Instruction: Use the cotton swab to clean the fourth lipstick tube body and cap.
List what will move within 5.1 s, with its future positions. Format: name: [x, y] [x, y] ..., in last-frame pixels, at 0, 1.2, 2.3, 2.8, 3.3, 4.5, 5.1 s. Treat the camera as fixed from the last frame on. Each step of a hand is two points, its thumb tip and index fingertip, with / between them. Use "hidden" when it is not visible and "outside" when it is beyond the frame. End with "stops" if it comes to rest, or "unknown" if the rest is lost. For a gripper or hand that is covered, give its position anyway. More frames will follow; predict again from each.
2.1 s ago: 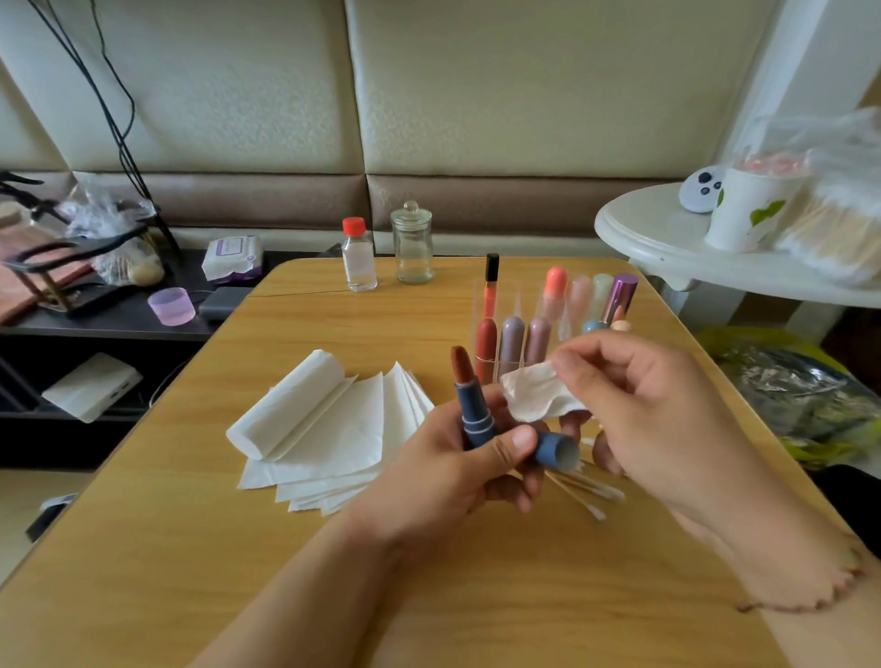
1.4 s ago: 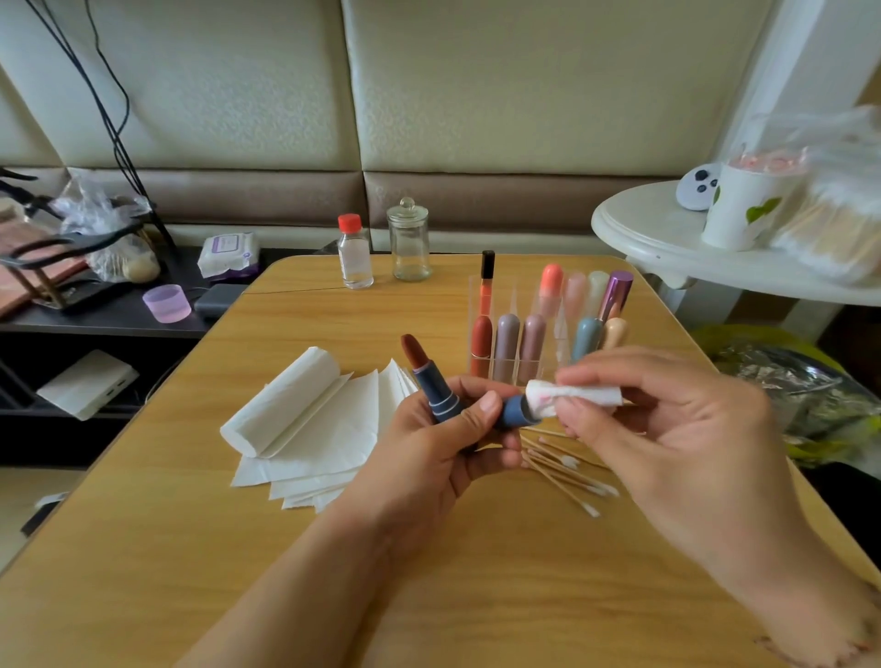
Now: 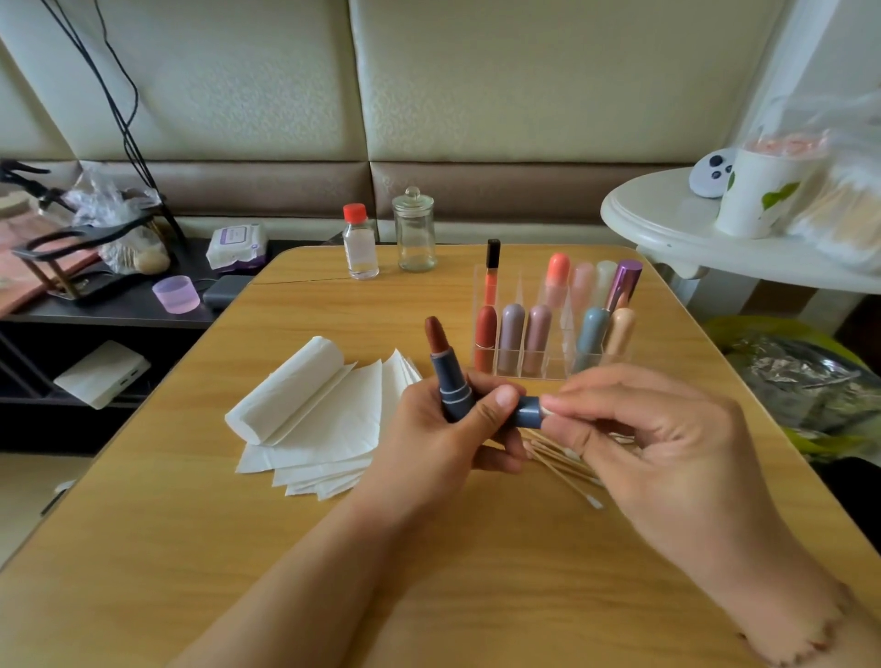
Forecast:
navy lipstick tube with brown-red bullet: [452, 380] [452, 385] [457, 390] [458, 401] [374, 362] [464, 395] [512, 391]
navy lipstick cap: [524, 412] [534, 419] [537, 432] [532, 417] [448, 346] [574, 395] [590, 393]
small folded white tissue: [545, 410] [550, 419] [554, 431] [570, 421] [524, 396] hidden [480, 481]
left hand: [513, 389]/[517, 396] [523, 411]/[527, 408] [528, 411]/[529, 412] [529, 420]/[526, 400] [428, 343]/[452, 331] [537, 395]/[553, 339] [509, 372]/[541, 365]
right hand: [540, 416]/[538, 399] [562, 420]/[554, 426] [558, 428]/[562, 450] [584, 431]/[603, 450] [541, 415]/[546, 441] [527, 415]/[508, 403] [551, 401]/[520, 407]

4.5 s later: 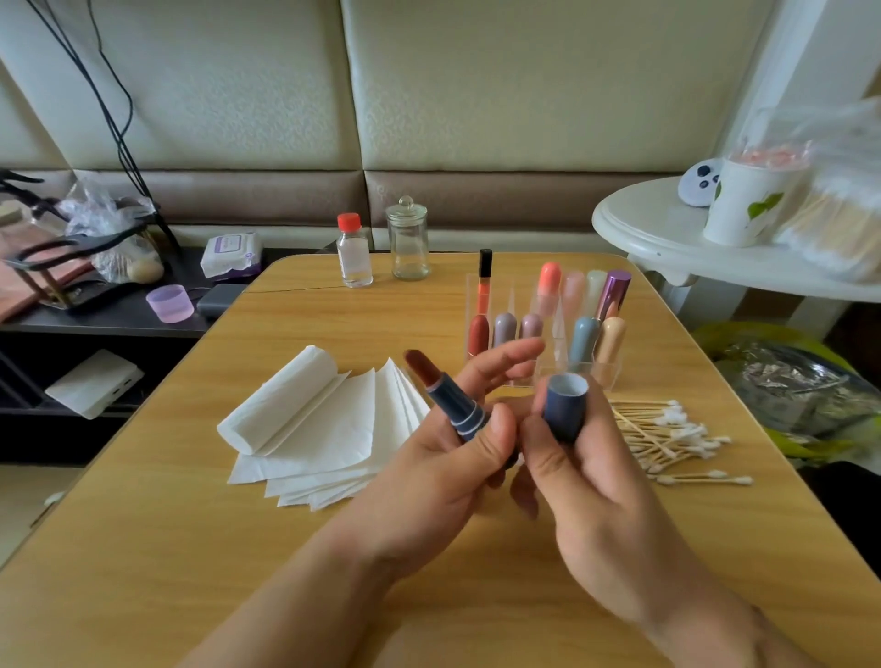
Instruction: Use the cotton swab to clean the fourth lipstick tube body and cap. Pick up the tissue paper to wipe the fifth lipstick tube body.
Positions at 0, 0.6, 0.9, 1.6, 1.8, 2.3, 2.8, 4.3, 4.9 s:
navy lipstick tube with brown-red bullet: [457, 405] [505, 401] [512, 401] [512, 405] [509, 398] [500, 394] [488, 404] [539, 354] [539, 354]
navy lipstick cap: [564, 405] [581, 403] [616, 402] [606, 418] [578, 467] [600, 412] [576, 397] [552, 327] [552, 327]
grey-blue lipstick tube with red bullet: [578, 365] [578, 365] [578, 365] [578, 365] [578, 365] [578, 365] [578, 365] [578, 365] [550, 320]
grey-blue lipstick cap: [585, 335] [585, 335] [585, 335] [585, 335] [585, 335] [585, 335] [585, 335] [585, 328] [591, 286]
left hand: [528, 406]/[544, 349] [500, 383]/[532, 375] [500, 390]/[519, 376] [498, 384]/[522, 381] [494, 384]/[509, 375] [519, 391]/[526, 378] [543, 426]/[513, 394] [493, 377]/[500, 365] [505, 384]/[488, 349]
right hand: [518, 426]/[500, 413] [542, 411]/[512, 417] [541, 424]/[557, 404] [523, 419]/[561, 443] [508, 430]/[536, 438] [613, 396]/[544, 409] [549, 409]/[557, 380] [566, 335]/[575, 320] [590, 300]/[588, 275]

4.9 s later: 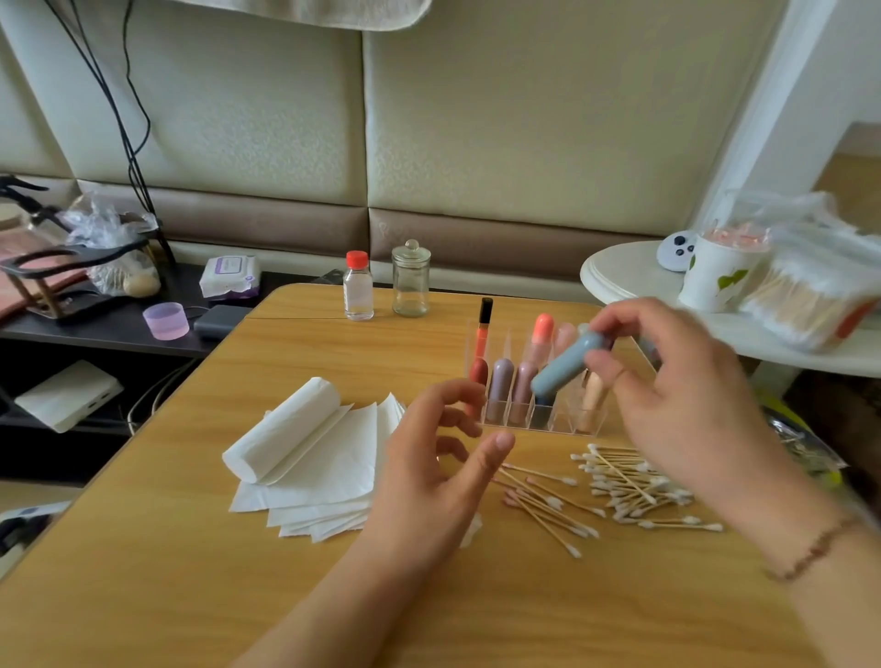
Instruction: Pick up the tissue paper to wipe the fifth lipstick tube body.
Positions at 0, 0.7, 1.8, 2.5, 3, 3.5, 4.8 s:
small folded white tissue: [472, 530] [472, 530] [472, 530] [551, 411] [522, 417] [496, 423] [500, 458]
grey-blue lipstick tube with red bullet: [553, 376] [469, 465] [416, 371] [455, 394] [490, 414] [515, 413] [489, 441]
grey-blue lipstick cap: [588, 347] [521, 447] [485, 492] [485, 509] stops
left hand: [509, 430]/[492, 396] [524, 467]/[497, 448] [411, 382]/[442, 367] [457, 406]/[486, 397] [498, 422]/[518, 413] [479, 438]/[509, 406] [500, 423]/[515, 442]
right hand: [585, 358]/[585, 336] [524, 424]/[514, 436] [462, 500]/[472, 482] [572, 405]/[565, 413] [474, 456]/[497, 433] [526, 433]/[509, 458] [494, 479]/[485, 504]

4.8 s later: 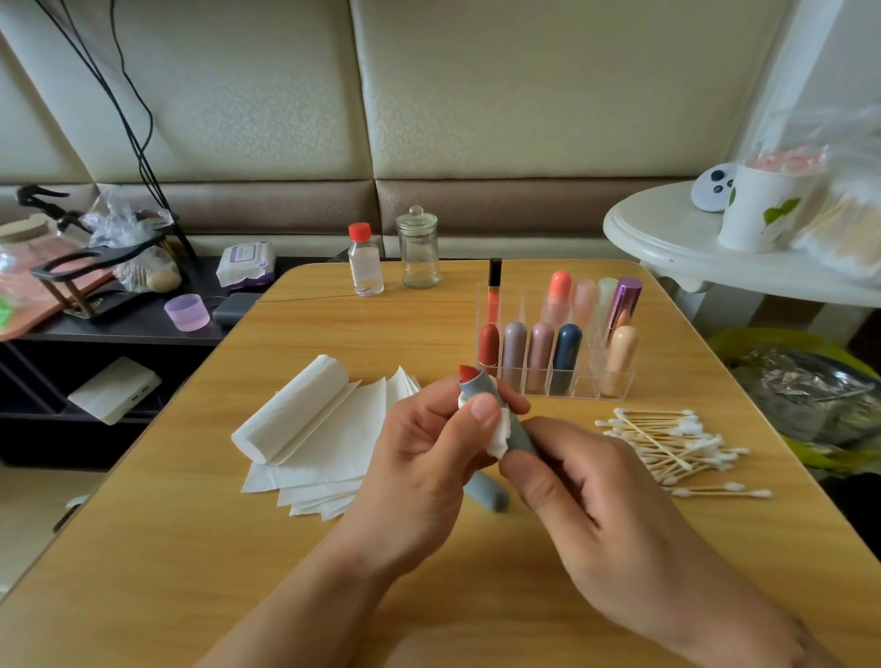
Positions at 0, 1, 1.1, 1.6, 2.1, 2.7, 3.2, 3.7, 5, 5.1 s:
small folded white tissue: [493, 426] [486, 379] [497, 385] [507, 415] [510, 422] [496, 402] [505, 388] [489, 394] [435, 391] [436, 391]
grey-blue lipstick tube with red bullet: [497, 409] [547, 371] [542, 375] [527, 382] [522, 397] [514, 387] [543, 364] [498, 373] [455, 362] [458, 363]
left hand: [497, 387]/[521, 408] [506, 393]/[510, 348] [510, 408]/[505, 359] [496, 401]/[536, 389] [500, 395]/[529, 384] [484, 390]/[518, 389] [498, 395]/[524, 399] [515, 387]/[526, 367] [474, 375]/[492, 367] [478, 375]/[493, 369]
right hand: [498, 449]/[492, 477] [566, 393]/[522, 392] [566, 404]/[526, 376] [539, 417]/[523, 364] [564, 366]/[554, 490] [536, 415]/[502, 409] [548, 404]/[566, 364] [514, 401]/[486, 421] [479, 473]/[519, 464] [542, 427]/[560, 408]

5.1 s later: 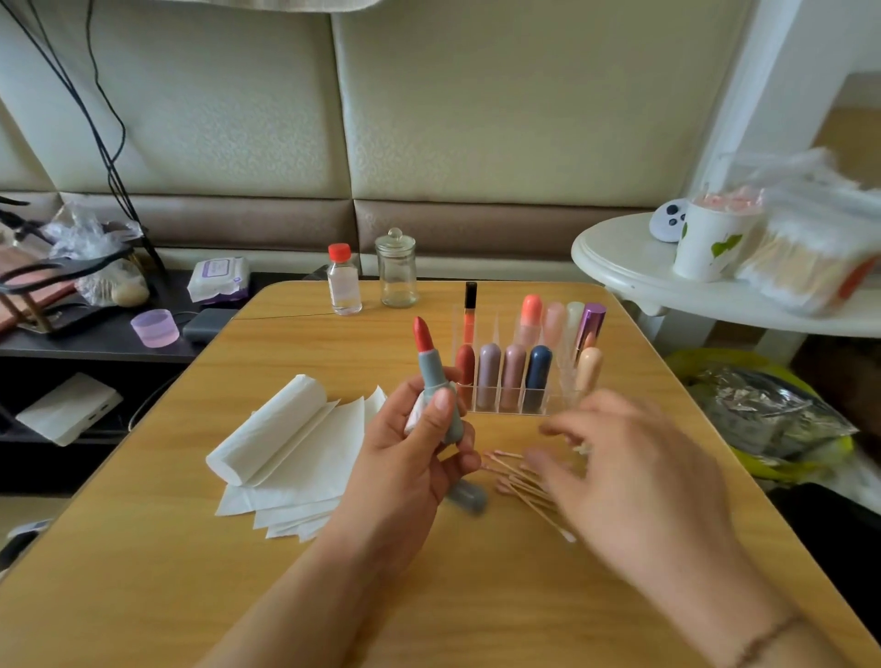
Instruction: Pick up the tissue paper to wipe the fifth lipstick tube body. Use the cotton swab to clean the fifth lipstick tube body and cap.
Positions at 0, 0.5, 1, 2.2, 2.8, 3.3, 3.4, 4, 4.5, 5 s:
small folded white tissue: [416, 412] [431, 423] [438, 426] [485, 416] [508, 447] [519, 459] [518, 458] [517, 467] [472, 451] [465, 447]
grey-blue lipstick tube with red bullet: [436, 384] [459, 388] [466, 393] [468, 403] [486, 427] [498, 436] [496, 436] [501, 436] [504, 438] [509, 431]
wooden cotton swab: hidden hidden hidden [614, 414] [551, 421] [558, 424] [557, 426] [553, 442] stops
left hand: [456, 396]/[470, 390] [475, 409]/[485, 401] [487, 413]/[492, 421] [473, 403]/[496, 405] [480, 418]/[520, 427] [489, 427]/[535, 440] [488, 428]/[534, 436] [493, 430]/[523, 437] [526, 464]/[522, 441] [548, 487]/[498, 439]
right hand: [515, 445]/[532, 426] [591, 436]/[598, 446] [611, 429]/[610, 443] [609, 412]/[604, 420] [532, 423]/[526, 425] [535, 418]/[525, 431] [535, 420]/[524, 432] [529, 436]/[523, 429] [539, 437]/[534, 429] [537, 438]/[531, 432]

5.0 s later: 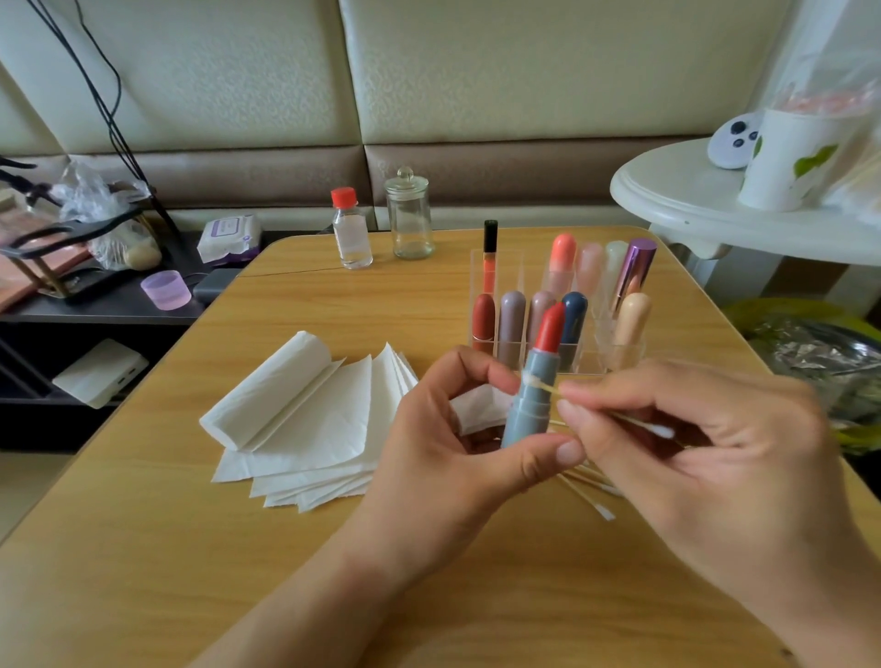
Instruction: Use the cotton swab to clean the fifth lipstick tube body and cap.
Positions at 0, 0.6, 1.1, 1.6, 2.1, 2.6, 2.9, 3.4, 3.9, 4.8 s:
small folded white tissue: [480, 409] [467, 408] [463, 406] [450, 403] [450, 406] [457, 406] [452, 399] [472, 410] [500, 422] [473, 401]
grey-blue lipstick tube with red bullet: [534, 390] [529, 398] [523, 396] [514, 388] [514, 390] [521, 392] [508, 366] [538, 367] [567, 361] [515, 355]
wooden cotton swab: [599, 406] [596, 431] [596, 432] [597, 441] [591, 447] [608, 454] [674, 350] [655, 369] [669, 351] [559, 386]
left hand: [583, 458]/[521, 400] [559, 433]/[510, 389] [557, 431]/[505, 389] [539, 415]/[488, 376] [535, 416]/[486, 385] [541, 420]/[488, 386] [572, 425]/[494, 376] [573, 438]/[500, 387] [556, 387]/[585, 407] [530, 377]/[545, 388]
right hand: [569, 398]/[563, 391] [560, 416]/[560, 428] [557, 433]/[548, 429] [545, 434]/[540, 436] [544, 422]/[547, 441] [562, 427]/[563, 449] [684, 321]/[657, 389] [538, 413]/[628, 386] [588, 398]/[661, 371] [563, 395]/[552, 448]

